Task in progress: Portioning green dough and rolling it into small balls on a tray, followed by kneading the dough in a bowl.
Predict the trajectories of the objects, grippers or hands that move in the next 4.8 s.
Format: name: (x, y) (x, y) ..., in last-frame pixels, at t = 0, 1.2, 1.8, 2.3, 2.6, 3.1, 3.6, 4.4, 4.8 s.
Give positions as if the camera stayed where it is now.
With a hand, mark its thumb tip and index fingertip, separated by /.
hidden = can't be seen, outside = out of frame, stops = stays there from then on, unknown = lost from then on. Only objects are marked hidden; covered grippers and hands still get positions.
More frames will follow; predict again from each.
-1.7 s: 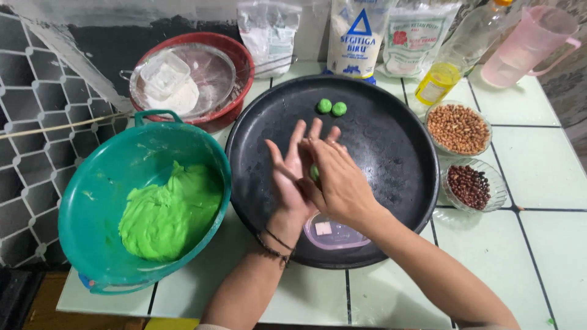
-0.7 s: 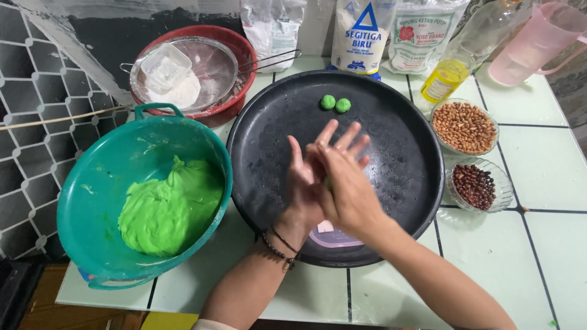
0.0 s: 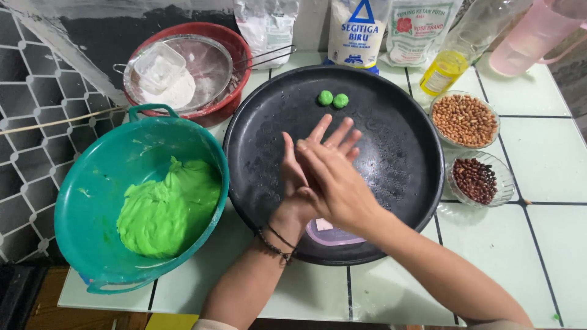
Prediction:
left hand: (292, 134)/(330, 115) (293, 141)/(335, 126) (291, 131)/(339, 116) (316, 129)/(345, 121) (308, 147)/(341, 125) (290, 126)/(335, 106) (294, 133)/(340, 118) (317, 141)/(348, 128) (300, 122)/(347, 108)
right hand: (300, 187)/(301, 146) (312, 168)/(305, 141) (312, 176)/(301, 151) (315, 167)/(312, 136) (317, 173)/(313, 139) (304, 173)/(298, 136) (314, 160)/(313, 126) (313, 153)/(312, 119) (316, 147)/(318, 111)

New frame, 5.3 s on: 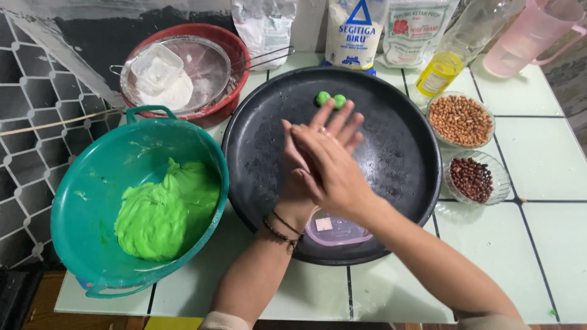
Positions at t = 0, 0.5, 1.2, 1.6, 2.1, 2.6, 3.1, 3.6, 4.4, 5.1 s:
small green dough ball: hidden hidden hidden hidden hidden (312, 164) (318, 167) (321, 171) (323, 174) (321, 182)
left hand: (296, 121)/(339, 103) (287, 133)/(330, 118) (272, 130)/(318, 106) (275, 124)/(314, 101) (289, 129)/(333, 109) (277, 130)/(321, 105) (285, 125)/(330, 102) (279, 126)/(330, 96) (293, 124)/(343, 106) (295, 126)/(343, 107)
right hand: (295, 170)/(295, 130) (292, 163)/(296, 125) (290, 172)/(286, 127) (289, 156)/(289, 111) (289, 180)/(291, 128) (301, 178)/(307, 125) (340, 170)/(328, 143) (330, 195)/(357, 143) (335, 193)/(341, 141) (323, 207)/(325, 162)

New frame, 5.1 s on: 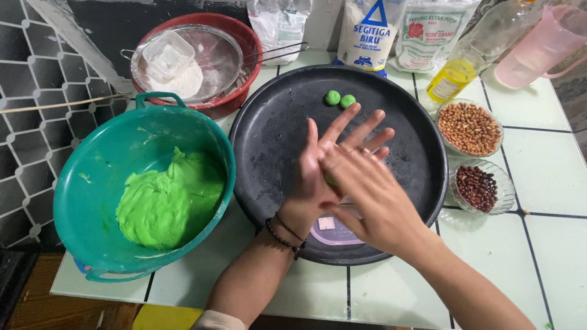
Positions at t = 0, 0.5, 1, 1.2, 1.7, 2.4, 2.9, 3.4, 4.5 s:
small green dough ball: (330, 177) (333, 170) (332, 168) (337, 172) (333, 165) (339, 161) (348, 157) (351, 159) hidden
left hand: (307, 118)/(358, 103) (308, 112)/(358, 98) (303, 112)/(354, 93) (324, 112)/(375, 105) (317, 105)/(370, 96) (326, 100)/(365, 94) (328, 103)/(351, 106) (362, 184)/(369, 131) (329, 131)/(368, 118)
right hand: (331, 202)/(337, 157) (340, 204)/(349, 151) (343, 206)/(349, 158) (345, 211)/(344, 163) (347, 205)/(341, 162) (360, 177)/(340, 139) (345, 166)/(348, 140) (379, 154)/(366, 130) (307, 191)/(305, 139)

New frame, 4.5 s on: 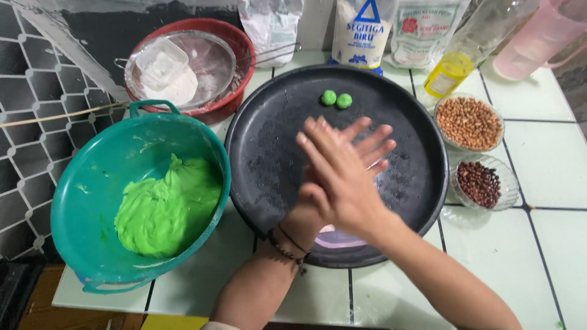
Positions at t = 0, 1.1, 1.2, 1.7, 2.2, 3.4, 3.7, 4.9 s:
small green dough ball: hidden hidden hidden hidden (315, 148) (326, 160) (329, 151) (362, 103)
left hand: (324, 130)/(363, 116) (302, 133)/(352, 118) (294, 116)/(337, 101) (305, 112)/(350, 96) (290, 113)/(329, 95) (312, 107)/(356, 100) (318, 100)/(345, 103) (310, 128)/(322, 118)
right hand: (300, 192)/(297, 140) (303, 166)/(303, 128) (304, 158)/(306, 120) (298, 134)/(304, 96) (338, 132)/(330, 95) (340, 170)/(332, 132) (336, 165)/(332, 132) (361, 105)/(364, 95)

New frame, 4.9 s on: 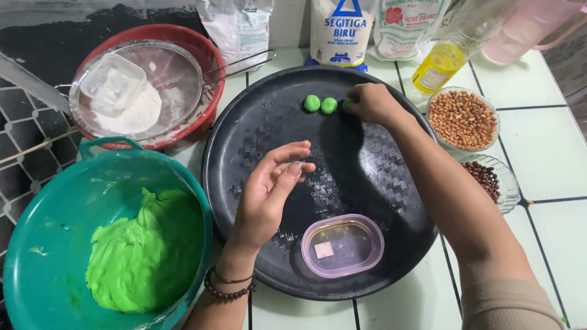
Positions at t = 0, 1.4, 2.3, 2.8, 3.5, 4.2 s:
left hand: (297, 169)/(309, 153) (300, 154)/(328, 151) (347, 163)/(365, 134) (250, 221)/(262, 221) (62, 233)/(37, 196) (68, 227)/(80, 202)
right hand: (347, 107)/(349, 95) (333, 199)/(321, 164) (356, 256)/(360, 185) (333, 169)/(326, 138) (143, 216)/(138, 211) (137, 234)/(136, 227)

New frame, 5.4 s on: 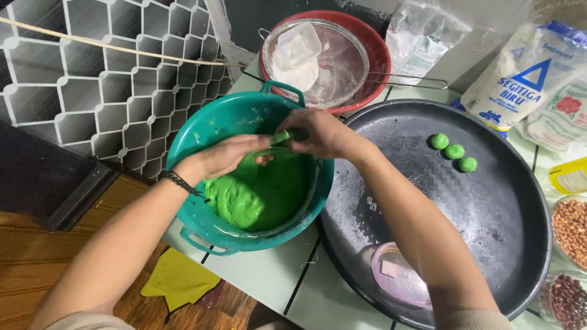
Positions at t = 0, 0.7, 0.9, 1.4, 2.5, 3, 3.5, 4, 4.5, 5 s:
small lump of green dough: (289, 136) (274, 146) (279, 147) (333, 143) (329, 143) (358, 121) (367, 136) (389, 155) (492, 201) (563, 178)
left hand: (270, 148)/(271, 156) (274, 163)/(259, 160) (273, 168)/(261, 165) (249, 162)/(251, 163) (297, 146)/(296, 146) (251, 148)/(249, 155) (242, 173)/(244, 173) (310, 148)/(323, 135) (484, 195)/(491, 194) (572, 181)/(570, 172)
right hand: (284, 145)/(276, 133) (268, 154)/(263, 135) (266, 156)/(268, 142) (333, 142)/(327, 132) (318, 144)/(320, 134) (357, 125)/(349, 110) (374, 144)/(366, 120) (419, 157)/(397, 141) (560, 195)/(503, 179) (421, 292)/(416, 263)

